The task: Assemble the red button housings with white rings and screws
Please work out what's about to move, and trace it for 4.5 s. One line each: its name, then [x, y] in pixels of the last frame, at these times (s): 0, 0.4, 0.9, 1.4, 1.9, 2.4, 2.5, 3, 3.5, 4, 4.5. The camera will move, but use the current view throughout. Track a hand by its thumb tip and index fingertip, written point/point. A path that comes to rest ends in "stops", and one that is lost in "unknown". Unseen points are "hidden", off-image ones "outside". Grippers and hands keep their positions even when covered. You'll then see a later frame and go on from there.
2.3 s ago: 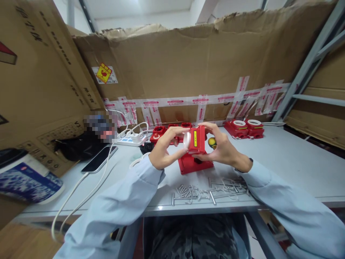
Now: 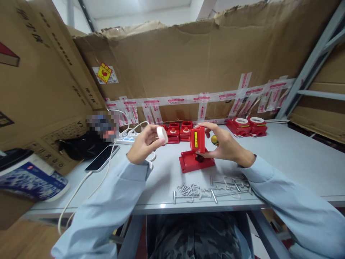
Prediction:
red button housing cover: [198, 140] [197, 140] [200, 137] [197, 151] [196, 154] [198, 150] [197, 150] [199, 149] [202, 155] [203, 151] [201, 131]
red base plate: [197, 163] [197, 163] [197, 163] [197, 163] [198, 164] [199, 159] [199, 159] [200, 159] [201, 166] [203, 162] [202, 140]
white plastic ring: [162, 135] [140, 156] [144, 156] [149, 155] stops
left hand: [165, 139]/[162, 132] [146, 161]/[144, 152] [180, 159]/[181, 132] [194, 164]/[195, 141] [194, 168]/[194, 144] [188, 164]/[188, 143] [187, 162]/[187, 143] [188, 163]/[191, 144] [195, 163]/[193, 150] [195, 162]/[193, 150] [191, 161]/[191, 148]
right hand: [200, 151]/[198, 125] [199, 152]/[196, 126] [199, 157]/[201, 122] [207, 156]/[199, 131] [208, 164]/[200, 148] [210, 159]/[205, 144] [208, 159]/[204, 145] [210, 156]/[207, 142] [206, 165]/[206, 148] [207, 158]/[205, 148] [207, 137]/[201, 129]

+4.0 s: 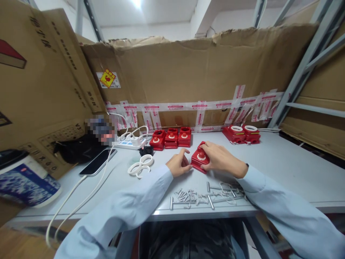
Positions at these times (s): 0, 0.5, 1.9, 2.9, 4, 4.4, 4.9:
red button housing cover: [201, 157] [198, 137] [195, 135] stops
red base plate: [200, 167] [199, 145] [197, 142] stops
red button housing with white ring: [235, 134] [235, 134] [231, 144] [183, 162] stops
left hand: [192, 168]/[190, 155] [188, 166]/[188, 154] [186, 168]/[187, 158] [184, 175]/[186, 150] stops
right hand: [204, 163]/[202, 154] [204, 143]/[198, 135] [235, 149]/[238, 141] [199, 163]/[201, 167] [198, 169]/[200, 171] stops

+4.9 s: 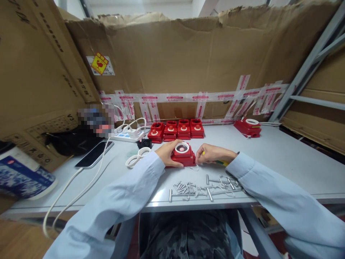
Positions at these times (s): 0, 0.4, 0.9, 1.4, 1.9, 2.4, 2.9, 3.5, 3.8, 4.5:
red button housing with white ring: [182, 155] [179, 148] [174, 140] [170, 135] [173, 139] [184, 154] [186, 158] stops
green and yellow screwdriver: [204, 153] [206, 152] [198, 152] [218, 158] [244, 166] [232, 136] [206, 140] [203, 136] [198, 138] [201, 138]
thin white string: [196, 165] [194, 166] [190, 164] [186, 162] [236, 179] hidden hidden hidden hidden hidden
left hand: [183, 168]/[185, 144] [181, 160]/[181, 137] [177, 151]/[174, 129] [174, 146]/[169, 125] [176, 150]/[173, 129] [184, 166]/[185, 143] [190, 169]/[190, 147] stops
right hand: [198, 164]/[198, 166] [197, 164]/[197, 162] [193, 161]/[190, 162] [189, 159]/[189, 163] [240, 172]/[239, 177] [212, 136]/[214, 141] [204, 107]/[204, 123] [195, 124]/[199, 125] [192, 136]/[190, 129] [194, 134]/[200, 128]

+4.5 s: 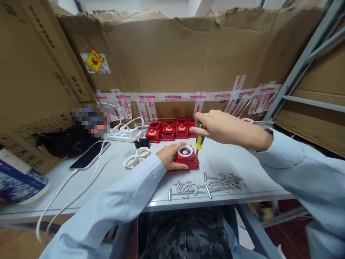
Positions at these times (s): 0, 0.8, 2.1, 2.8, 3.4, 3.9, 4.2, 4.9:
green and yellow screwdriver: [200, 137] [202, 134] [200, 132] [202, 130] [203, 130] [199, 130] [200, 130] [206, 129]
left hand: [188, 168]/[189, 146] [188, 168]/[189, 146] [199, 152]/[199, 140] [206, 147]/[199, 139] [203, 146]/[200, 144] [204, 150]/[199, 141] [204, 148]/[197, 140] [198, 159]/[194, 155]
right hand: [193, 132]/[199, 127] [195, 133]/[190, 122] [196, 137]/[193, 124] [195, 134]/[195, 123] [194, 135]/[195, 121] [195, 133]/[195, 117] [196, 136]/[195, 118] [201, 136]/[199, 114]

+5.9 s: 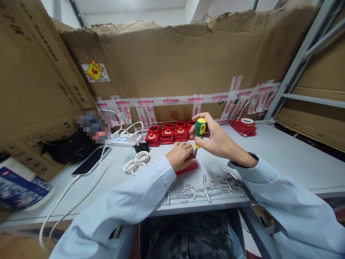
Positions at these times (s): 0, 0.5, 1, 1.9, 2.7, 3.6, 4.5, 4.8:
red button housing with white ring: [186, 163] [186, 163] [186, 163] [184, 162] [182, 162] [179, 157] [182, 160] [182, 159]
green and yellow screwdriver: [199, 131] [198, 131] [199, 130] [195, 147] [194, 149] [195, 151] [198, 132] [197, 131]
left hand: [196, 159]/[192, 158] [192, 160]/[194, 159] [197, 157]/[192, 156] [188, 159]/[191, 158] [193, 160]/[192, 157] [193, 175]/[190, 173] [189, 165]/[186, 149] [189, 165]/[186, 149]
right hand: [193, 138]/[193, 121] [193, 137]/[193, 122] [196, 138]/[193, 118] [195, 155]/[186, 147] [191, 166]/[187, 153] [190, 169]/[187, 152] [194, 111]/[201, 121] [195, 112]/[199, 120]

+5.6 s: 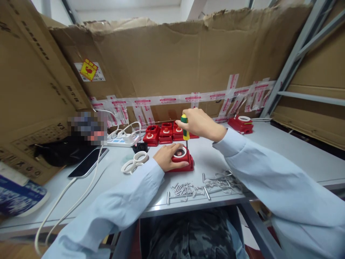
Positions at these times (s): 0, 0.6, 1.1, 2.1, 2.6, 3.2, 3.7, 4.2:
left hand: [188, 163]/[185, 149] [188, 164]/[184, 150] [190, 132]/[192, 134] [193, 139]/[189, 134] [191, 136]/[188, 133] [193, 139]/[186, 132] [191, 138]/[188, 136] [193, 142]/[189, 138]
right hand: [177, 122]/[186, 122] [184, 129]/[182, 126] [178, 124]/[181, 122] [180, 132]/[183, 121] [182, 131]/[182, 119] [182, 130]/[182, 118] [184, 134]/[182, 122] [181, 135]/[183, 120]

